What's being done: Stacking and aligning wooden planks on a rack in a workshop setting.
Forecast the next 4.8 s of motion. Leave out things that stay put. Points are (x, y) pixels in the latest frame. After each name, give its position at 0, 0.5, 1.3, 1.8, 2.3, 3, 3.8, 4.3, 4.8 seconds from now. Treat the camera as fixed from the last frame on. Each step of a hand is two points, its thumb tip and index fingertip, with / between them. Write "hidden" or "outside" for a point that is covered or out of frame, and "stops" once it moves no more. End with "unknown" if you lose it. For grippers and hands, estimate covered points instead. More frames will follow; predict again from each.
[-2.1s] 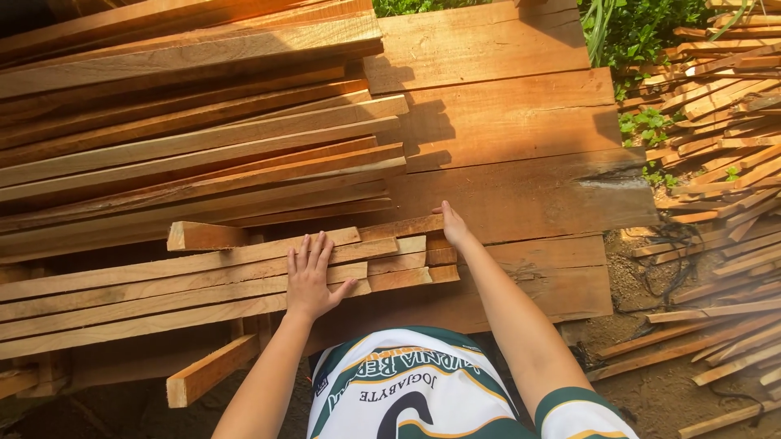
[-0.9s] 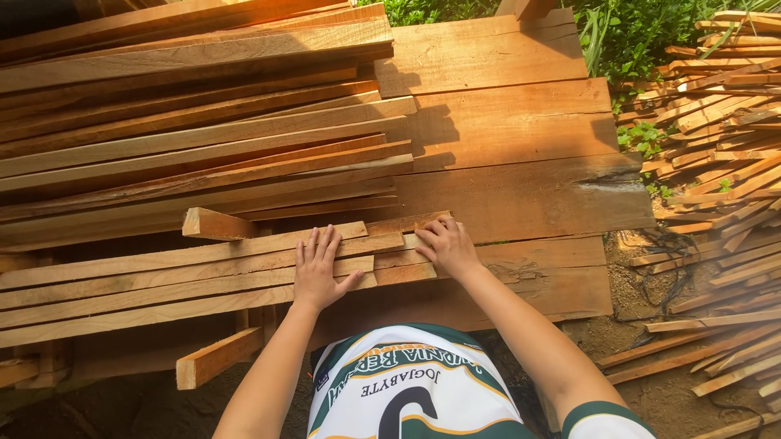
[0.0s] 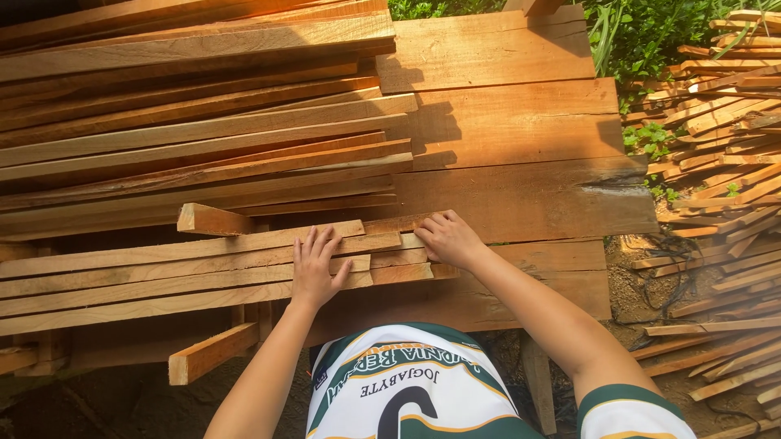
reddish wooden slat: (408, 273) (408, 273) (408, 273) (408, 273) (402, 271) (403, 271) (433, 269) stops
left hand: (350, 262)/(341, 238) (371, 268)/(360, 240) (342, 257)/(321, 231) (343, 257)/(320, 231) (344, 255)/(321, 228) (337, 260)/(318, 238) stops
right hand: (430, 242)/(422, 233) (455, 240)/(446, 229) (452, 206)/(449, 215) (441, 218)/(457, 205) (411, 283)/(414, 251) (421, 280)/(418, 247) (454, 274)/(469, 262) (442, 260)/(458, 247) (446, 258)/(450, 247)

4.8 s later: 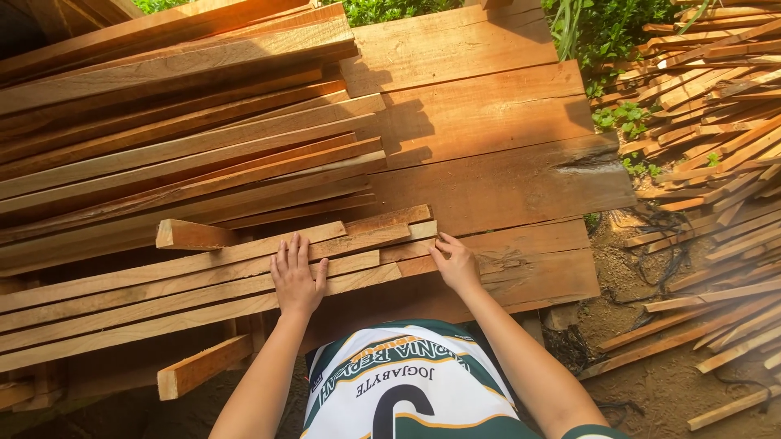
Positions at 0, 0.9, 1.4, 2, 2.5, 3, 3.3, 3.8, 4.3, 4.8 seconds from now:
right hand: (432, 251)/(436, 241) (426, 259)/(438, 241) (428, 259)/(429, 242) (429, 256)/(430, 240) (432, 256)/(433, 241) (419, 292)/(422, 242) (436, 275)/(428, 237) (441, 198)/(447, 206) (416, 192)/(425, 215) (428, 202)/(430, 211)

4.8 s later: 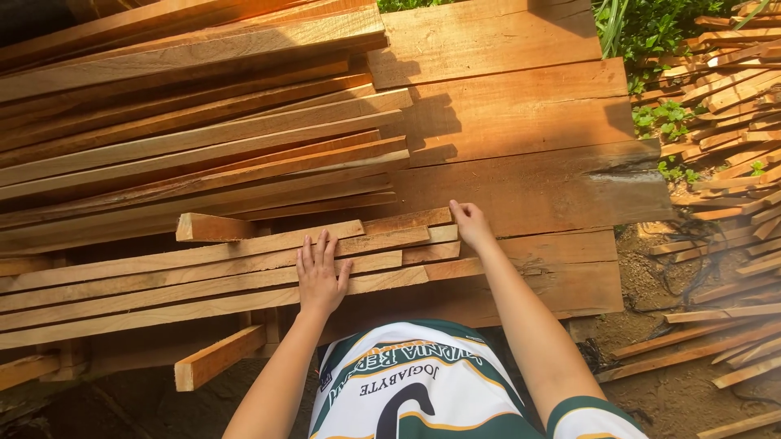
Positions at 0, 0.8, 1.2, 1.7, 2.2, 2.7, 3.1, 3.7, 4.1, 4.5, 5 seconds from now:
long pale wooden slat: (189, 256) (189, 256) (189, 256) (193, 254) (218, 251) (244, 247) (249, 245) (243, 249) stops
wooden slat with dark stain: (214, 270) (214, 270) (214, 270) (214, 270) (214, 270) (214, 270) (214, 270) (241, 263) (249, 259) (253, 260) (246, 269)
reddish wooden slat: (450, 270) (431, 266) stops
left hand: (350, 261)/(335, 239) (353, 262)/(334, 237) (353, 263)/(335, 237) (333, 234)/(323, 220) (374, 229)/(367, 215) (421, 224)/(414, 210) (425, 246)/(418, 212) (411, 248)/(411, 231) (432, 245)/(433, 228) (444, 244)/(444, 227) (399, 275)/(390, 249)
right hand: (455, 201)/(455, 210) (456, 210)/(454, 229) (460, 208)/(455, 226) (457, 213)/(455, 216) (453, 218)/(451, 218) (456, 216)/(451, 215) (477, 186)/(457, 195) (440, 200)/(428, 205) (442, 199)/(428, 204) (442, 201)/(431, 202) (444, 200)/(438, 202)

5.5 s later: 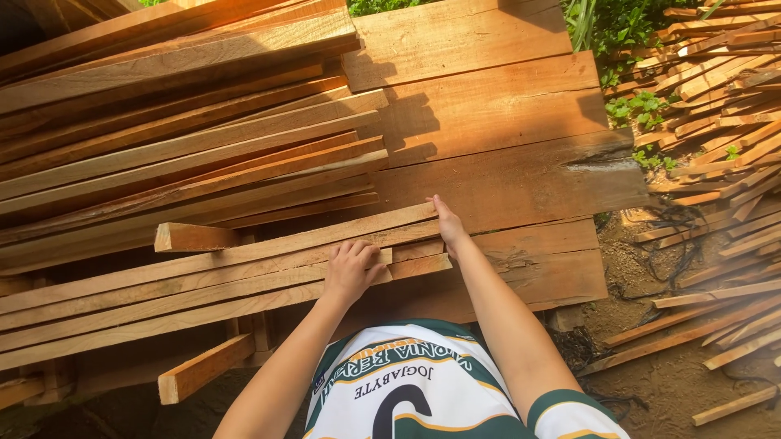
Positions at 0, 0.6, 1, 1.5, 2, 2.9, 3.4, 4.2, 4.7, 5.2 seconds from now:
long pale wooden slat: (201, 296) (232, 294) (233, 290) (222, 284) stops
long pale wooden slat: (201, 316) (201, 316) (201, 316) (198, 313) (201, 307) (233, 302) (225, 303) stops
left hand: (381, 268)/(377, 254) (432, 259)/(428, 243) (431, 255)/(427, 243) (364, 288)/(359, 270) (358, 284)/(356, 273) (417, 273)/(408, 236) (377, 249)/(348, 215) (372, 249)/(347, 218) stops
right hand: (436, 196)/(425, 199) (429, 199)/(427, 204) (432, 200)/(426, 209) (445, 202)/(436, 209) (448, 205)/(441, 209) (441, 211)/(439, 213) (448, 203)/(433, 209) (455, 197)/(438, 200) (455, 199)/(436, 206) (439, 185)/(422, 191)

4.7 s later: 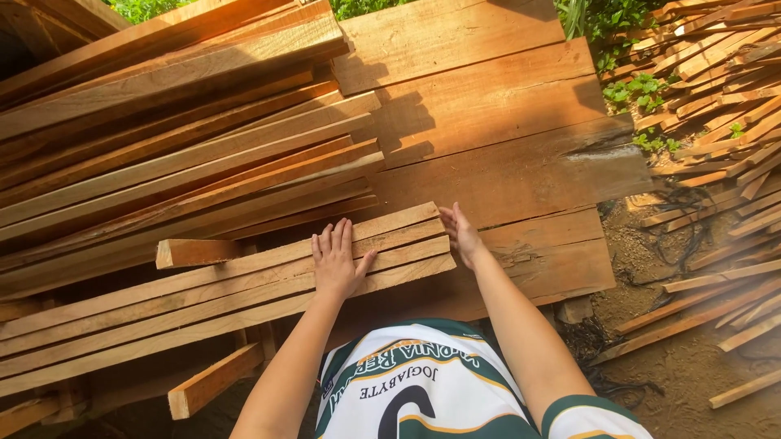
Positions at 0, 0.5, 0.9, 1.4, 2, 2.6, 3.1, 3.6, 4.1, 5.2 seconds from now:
left hand: (375, 252)/(349, 223) (374, 250)/(349, 223) (375, 252)/(351, 224) (345, 240)/(331, 219) (235, 340)/(203, 280) (230, 334)/(207, 279) (207, 346)/(173, 287) (101, 364)/(83, 328) (102, 377)/(82, 325) (126, 355)/(105, 319)
right hand: (457, 198)/(438, 206) (439, 184)/(423, 191) (434, 184)/(422, 190) (363, 239)/(371, 223) (295, 305)/(308, 251) (290, 305)/(307, 253) (239, 299)/(268, 265) (101, 363)/(119, 311) (131, 375)/(120, 313) (116, 369)/(121, 373)

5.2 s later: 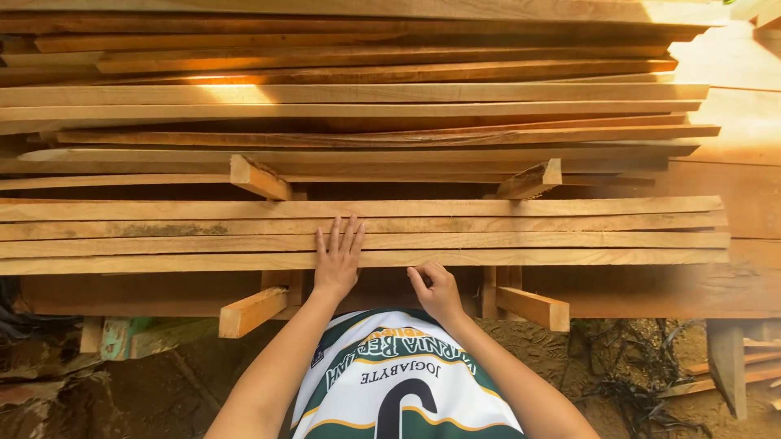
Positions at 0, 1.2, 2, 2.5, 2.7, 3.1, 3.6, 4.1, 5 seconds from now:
long pale wooden slat: (360, 209) (360, 209) (345, 227) (356, 225) (354, 218) (360, 213) (365, 208) (379, 211) (401, 199)
wooden slat with dark stain: (360, 226) (360, 226) (346, 246) (355, 243) (354, 236) (360, 231) (366, 225) (379, 228) (400, 214)
long pale wooden slat: (360, 241) (360, 241) (346, 264) (355, 262) (353, 254) (361, 249) (366, 245) (378, 246) (393, 240)
long pale wooden slat: (360, 259) (360, 259) (347, 282) (355, 280) (353, 272) (361, 267) (367, 261) (379, 263) (393, 256)
left hand: (351, 268)/(361, 226) (328, 254)/(315, 273) (299, 220)/(310, 241) (324, 223)/(333, 247) (328, 221)/(337, 249) (326, 226)/(339, 244) (364, 246)/(372, 270) (456, 222)/(437, 193) (479, 225)/(453, 210)
right hand: (408, 273)/(409, 278) (366, 214)/(375, 190) (328, 217)/(350, 211) (360, 222)/(377, 215) (358, 219)/(375, 213) (357, 213)/(380, 213) (374, 203)/(376, 196) (488, 236)/(460, 259) (505, 233)/(485, 235)

